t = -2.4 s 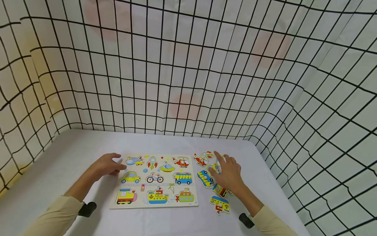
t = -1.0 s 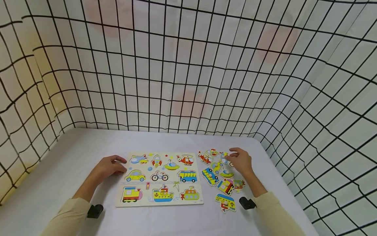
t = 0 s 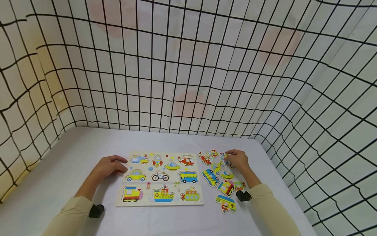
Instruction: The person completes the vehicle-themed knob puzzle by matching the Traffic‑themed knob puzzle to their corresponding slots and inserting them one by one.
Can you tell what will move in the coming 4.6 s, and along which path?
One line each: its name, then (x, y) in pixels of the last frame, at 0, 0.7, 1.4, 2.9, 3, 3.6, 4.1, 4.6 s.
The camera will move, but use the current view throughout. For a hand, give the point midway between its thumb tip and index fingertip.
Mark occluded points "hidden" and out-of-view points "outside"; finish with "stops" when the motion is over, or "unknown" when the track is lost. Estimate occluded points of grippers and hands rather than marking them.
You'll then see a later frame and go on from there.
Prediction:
blue airplane puzzle piece: (226, 158) (225, 158) (226, 159) (190, 155) (187, 156) (162, 156) (150, 159) (139, 160)
right hand: (228, 155) (226, 157) (227, 155) (195, 153) (191, 154) (167, 154) (155, 156) (146, 157)

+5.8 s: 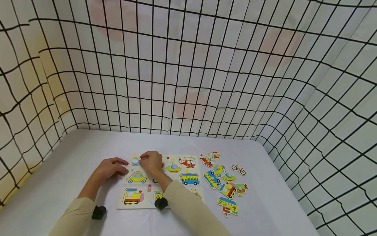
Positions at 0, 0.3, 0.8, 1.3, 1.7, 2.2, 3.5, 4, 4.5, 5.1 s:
rocket puzzle piece: (214, 156) (214, 156) (214, 156) (214, 156) (214, 156) hidden (214, 156) (214, 155) (213, 153) (201, 153)
right hand: (143, 159) (144, 160) (146, 158) (162, 148) (176, 145) (196, 139) (216, 152) (216, 153) (216, 150) (204, 152)

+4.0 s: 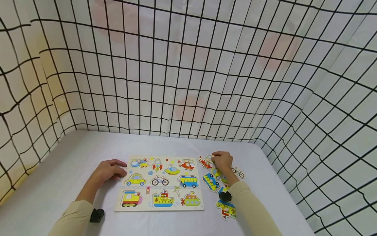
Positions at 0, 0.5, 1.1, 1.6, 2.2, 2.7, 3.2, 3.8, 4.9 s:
rocket puzzle piece: (213, 157) (212, 156) (201, 155) (188, 161) (178, 166) (174, 169) stops
right hand: (215, 155) (215, 153) (203, 154) (190, 160) (179, 167) (176, 168) stops

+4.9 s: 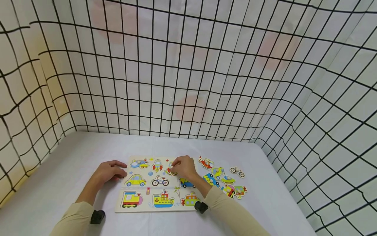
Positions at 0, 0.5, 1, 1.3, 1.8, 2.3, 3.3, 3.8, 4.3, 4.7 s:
rocket puzzle piece: (171, 170) (171, 170) (170, 170) (170, 171) (171, 177) (173, 181) (174, 181) (171, 177) (162, 168) (158, 167)
right hand: (174, 168) (174, 169) (174, 169) (175, 170) (174, 177) (175, 180) (175, 179) (174, 175) (165, 167) (161, 166)

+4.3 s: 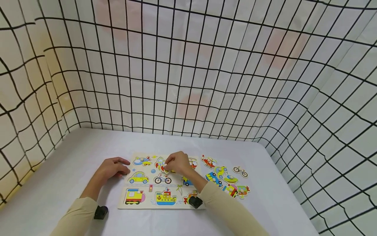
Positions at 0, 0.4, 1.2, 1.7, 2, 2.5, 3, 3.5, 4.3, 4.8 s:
right hand: (168, 166) (164, 164) (162, 163) (164, 162) (175, 158) (197, 156) (217, 157) (229, 162) (233, 176) (234, 174)

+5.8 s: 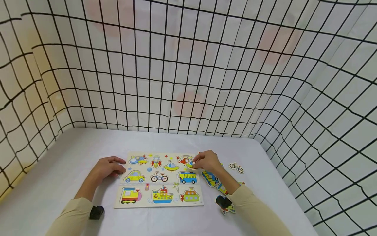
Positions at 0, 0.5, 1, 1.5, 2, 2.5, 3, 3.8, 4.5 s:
yellow and blue UFO puzzle piece: (192, 165) (180, 167) (171, 167) stops
right hand: (196, 164) (183, 165) (175, 165) (174, 166) (175, 165) (189, 157) (204, 155) (208, 157) (206, 156)

